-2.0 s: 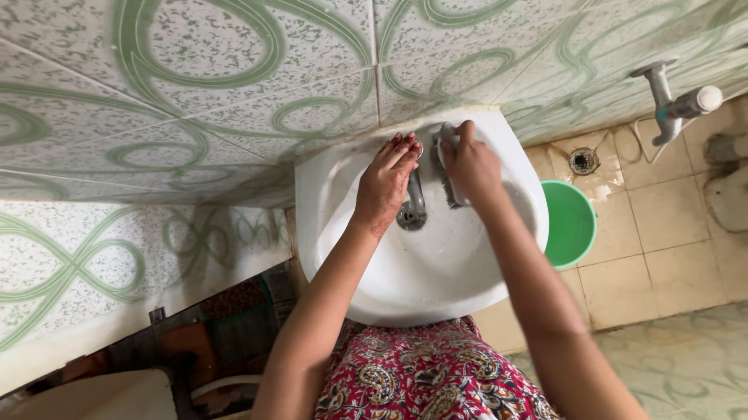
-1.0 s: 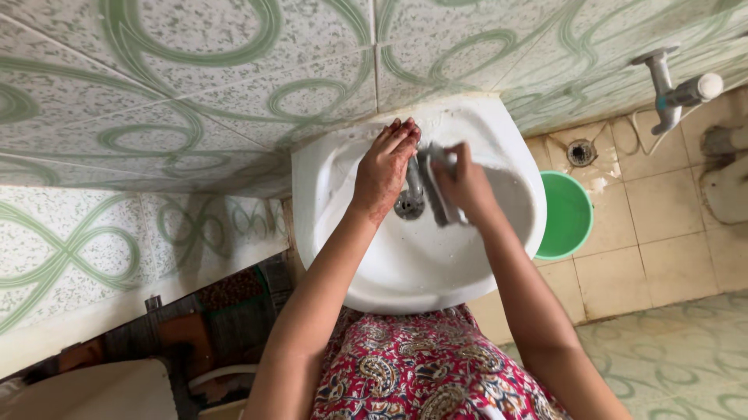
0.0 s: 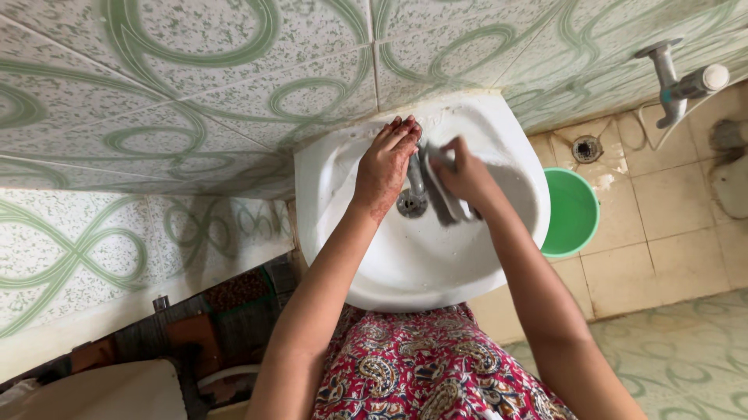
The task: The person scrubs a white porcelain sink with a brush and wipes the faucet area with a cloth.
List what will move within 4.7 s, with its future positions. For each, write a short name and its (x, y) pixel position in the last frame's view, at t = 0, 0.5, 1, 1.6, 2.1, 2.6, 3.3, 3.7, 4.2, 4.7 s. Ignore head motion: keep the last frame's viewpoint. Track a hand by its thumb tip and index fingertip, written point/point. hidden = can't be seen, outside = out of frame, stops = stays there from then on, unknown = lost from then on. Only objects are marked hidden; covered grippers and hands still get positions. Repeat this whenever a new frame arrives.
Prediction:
grey and white scrub brush: (449, 186) (463, 193) (432, 186) (432, 234) (364, 212) (338, 243) (328, 230) (334, 250) (340, 285) (388, 305)
left hand: (408, 147)/(417, 128) (404, 147)/(418, 129) (361, 205)/(363, 191) (336, 226)/(332, 211) (319, 233)/(310, 215) (292, 249)/(284, 235) (258, 263)/(248, 251) (265, 273)/(263, 257) (270, 279)/(269, 265) (282, 291)/(282, 276)
right hand: (432, 167)/(444, 152) (447, 181)/(460, 162) (421, 193)/(435, 175) (426, 232)/(436, 206) (357, 217)/(357, 189) (337, 257)/(327, 231) (306, 241)/(295, 228) (316, 271)/(304, 256) (323, 305)/(309, 286) (382, 329)/(364, 301)

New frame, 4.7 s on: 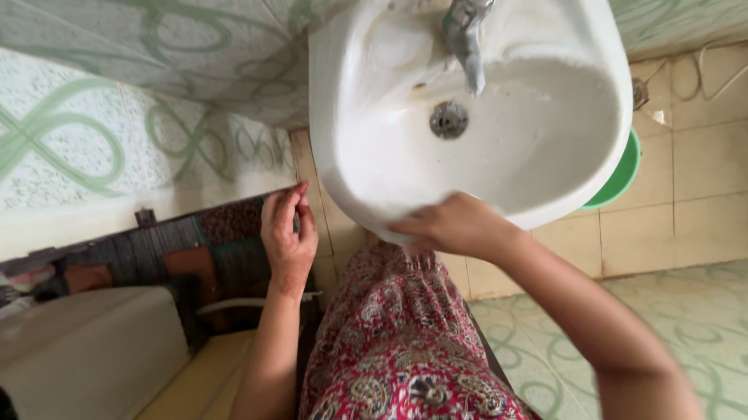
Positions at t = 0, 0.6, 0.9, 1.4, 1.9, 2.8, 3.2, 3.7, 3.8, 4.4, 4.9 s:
grey and white scrub brush: (421, 231) (543, 212) (443, 251) (464, 230) (486, 219) (533, 215) (589, 72) (589, 27) (584, 49) (601, 100) (504, 166)
left hand: (301, 205)/(303, 185) (307, 201)/(309, 182) (321, 199)/(324, 183) (352, 179)/(357, 162) (372, 174)/(381, 155) (400, 119)/(417, 103) (411, 113)/(429, 93) (423, 111)/(437, 89) (427, 110)/(440, 90) (427, 116)/(442, 92) (369, 149)/(377, 125)
right hand: (412, 256)/(394, 225) (523, 223)/(546, 196) (430, 268)/(443, 249) (457, 242)/(478, 227) (474, 232)/(500, 212) (521, 224)/(553, 203) (574, 84)/(599, 51) (573, 32)/outside (573, 62)/(583, 30) (586, 109)/(601, 77) (480, 180)/(495, 157)

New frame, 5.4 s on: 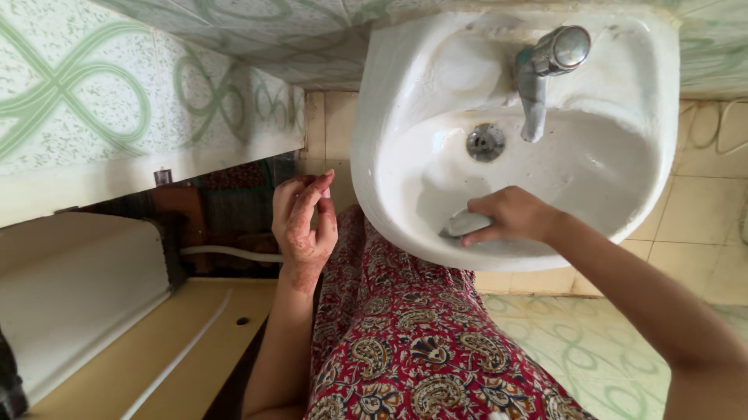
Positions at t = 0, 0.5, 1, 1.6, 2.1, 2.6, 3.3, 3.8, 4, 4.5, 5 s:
grey and white scrub brush: (479, 223) (448, 225) (412, 184) (456, 220) (438, 224) (439, 220) (545, 207) (429, 203) (584, 159) (561, 166) (554, 173)
left hand: (323, 191)/(330, 174) (335, 191)/(344, 172) (327, 190)/(335, 171) (318, 188)/(328, 169) (330, 184)/(339, 167) (335, 184)/(345, 170) (342, 185)/(353, 173) (349, 192)/(360, 180) (350, 195)/(361, 181) (354, 196)/(366, 184) (348, 200)/(361, 185)
right hand: (462, 246)/(465, 219) (433, 238)/(437, 215) (404, 207)/(404, 183) (448, 241)/(464, 220) (422, 241)/(439, 216) (423, 235)/(450, 226) (514, 230)/(547, 210) (406, 216)/(436, 206) (532, 172)/(573, 166) (515, 167)/(543, 150) (509, 183)/(538, 173)

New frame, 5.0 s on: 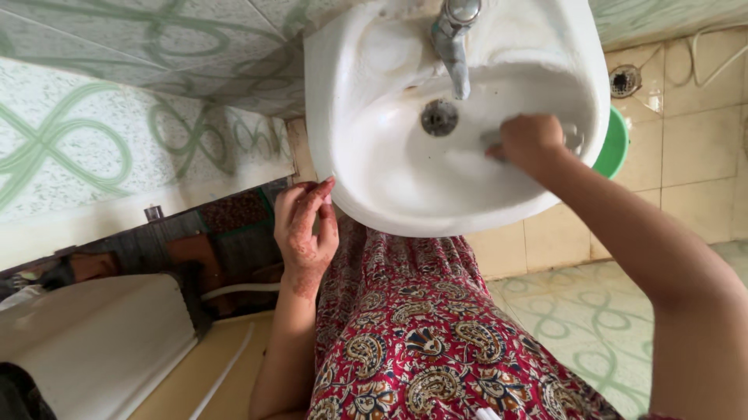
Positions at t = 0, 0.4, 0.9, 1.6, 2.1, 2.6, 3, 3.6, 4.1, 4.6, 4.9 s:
grey and white scrub brush: (529, 138) (520, 98) (512, 139) (396, 127) (415, 112) (426, 108) (392, 121) (485, 94) (514, 97) (529, 97) (451, 101)
left hand: (323, 198)/(329, 180) (316, 197)/(320, 182) (313, 190)/(319, 171) (331, 186)/(339, 166) (325, 186)/(332, 167) (322, 184)/(328, 166) (334, 180)/(343, 159) (332, 176)/(340, 155) (324, 176)/(332, 157) (333, 173)/(342, 154) (342, 173)/(352, 154)
right hand: (488, 157)/(514, 142) (482, 118)/(501, 99) (470, 155)/(496, 138) (396, 146)/(397, 135) (413, 128)/(412, 124) (421, 127)/(419, 118) (401, 140)/(399, 131) (471, 114)/(472, 109) (485, 112)/(487, 106) (506, 114)/(505, 105) (443, 115)/(441, 114)

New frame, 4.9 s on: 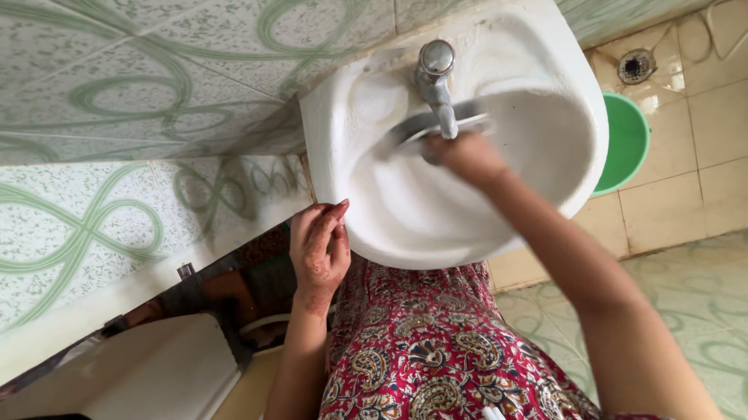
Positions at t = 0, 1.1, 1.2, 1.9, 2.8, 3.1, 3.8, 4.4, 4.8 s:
grey and white scrub brush: (442, 128) (575, 99) (552, 92) (517, 54) (491, 111) (489, 112) (409, 138) (505, 113) (502, 115)
left hand: (340, 220)/(345, 204) (328, 219)/(333, 202) (331, 217)/(336, 200) (347, 217)/(353, 199) (346, 221)/(351, 204) (345, 225)/(349, 208) (334, 233)/(339, 216) (329, 234)/(333, 218) (334, 231)/(338, 215)
right hand: (435, 143)/(435, 141) (543, 76)/(592, 86) (525, 76)/(572, 85) (490, 52)/(534, 51) (468, 99)/(507, 98) (468, 107)/(504, 111) (414, 154)/(413, 150) (478, 134)/(470, 123) (478, 138)/(477, 134)

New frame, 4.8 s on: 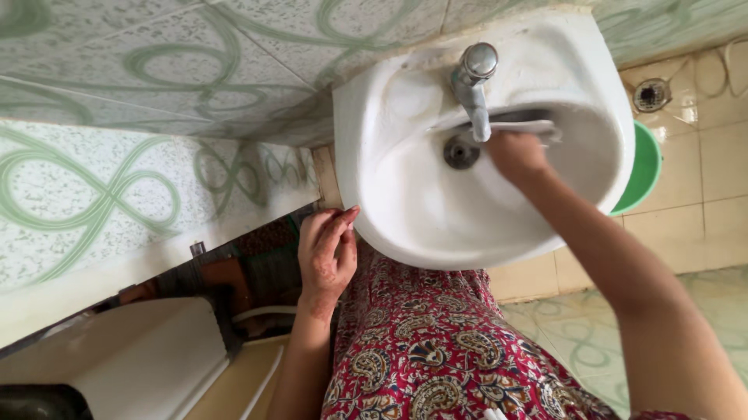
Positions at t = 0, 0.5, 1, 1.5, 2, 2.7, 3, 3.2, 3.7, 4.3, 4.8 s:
grey and white scrub brush: (515, 126) (512, 125) (468, 134) (448, 148) (457, 152) (503, 155) (474, 195) (445, 162) (430, 195) (541, 149) (524, 140)
left hand: (348, 224)/(354, 208) (349, 222)/(357, 207) (353, 224)/(359, 208) (369, 221)/(376, 205) (389, 211)/(399, 190) (411, 229)/(412, 210) (409, 228)/(408, 205) (412, 229)/(407, 198) (412, 235)/(406, 201) (413, 235)/(409, 204) (416, 233)/(413, 203)
right hand: (490, 146)/(489, 143) (486, 141)/(487, 141) (454, 160)/(459, 158) (424, 165)/(439, 156) (432, 154)/(458, 151) (465, 151)/(495, 151) (440, 201)/(467, 189) (421, 163)/(439, 164) (407, 199)/(432, 192) (515, 157)/(512, 143) (482, 148)/(506, 131)

